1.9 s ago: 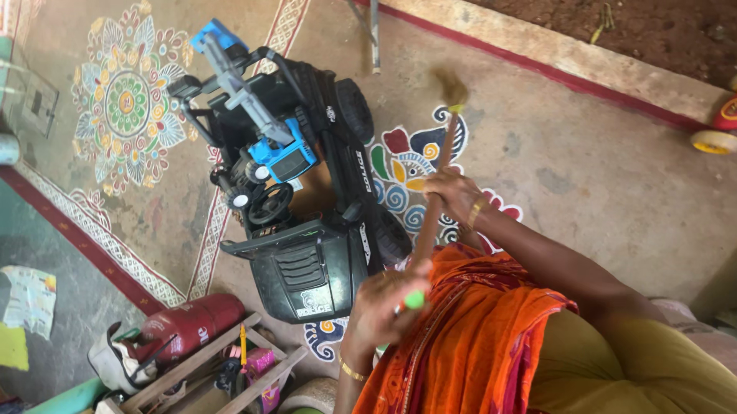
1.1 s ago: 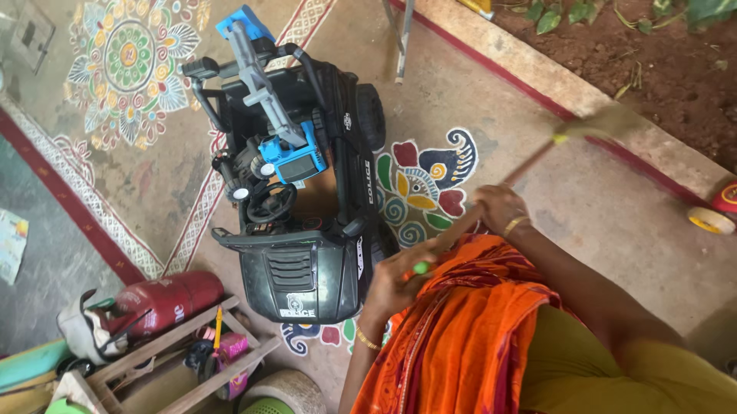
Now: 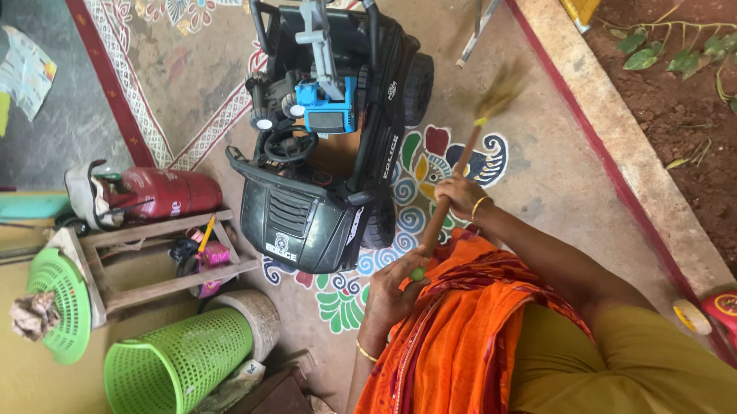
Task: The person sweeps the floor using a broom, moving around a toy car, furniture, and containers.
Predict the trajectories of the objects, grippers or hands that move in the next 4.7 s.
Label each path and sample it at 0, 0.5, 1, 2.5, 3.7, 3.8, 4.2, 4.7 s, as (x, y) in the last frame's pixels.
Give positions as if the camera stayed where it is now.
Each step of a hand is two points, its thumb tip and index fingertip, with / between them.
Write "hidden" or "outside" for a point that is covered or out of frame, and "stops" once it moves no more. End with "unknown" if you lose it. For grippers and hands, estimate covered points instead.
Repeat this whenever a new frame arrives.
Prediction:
long-handled broom with green tip: (459, 169) (481, 202) (392, 211) (365, 300) outside outside outside (420, 386)
left hand: (426, 283)/(423, 262) (419, 311)/(416, 290) (384, 342)/(381, 322) outside/(375, 410) outside outside outside outside
right hand: (439, 198)/(442, 198) (454, 228)/(457, 224) (394, 233)/(395, 232) (392, 310)/(389, 309) outside outside outside (447, 368)/(444, 372)

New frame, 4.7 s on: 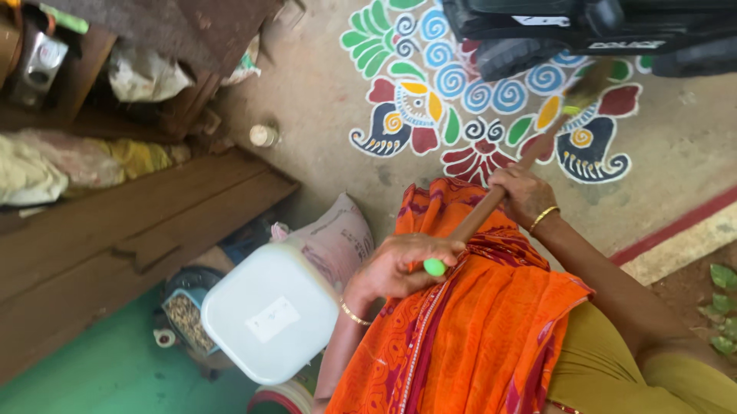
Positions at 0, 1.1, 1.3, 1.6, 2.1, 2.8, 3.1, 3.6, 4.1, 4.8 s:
long-handled broom with green tip: (522, 166) (658, 173) (670, 139) outside outside outside outside outside outside outside
left hand: (440, 279)/(450, 261) (535, 206)/(563, 185) (573, 192)/(600, 172) (634, 191)/(672, 175) (682, 154)/(723, 143) outside outside outside outside outside
right hand: (495, 186)/(493, 184) (578, 176)/(575, 180) (598, 149)/(597, 153) (662, 137)/(660, 142) (677, 142)/(670, 142) outside outside outside outside outside

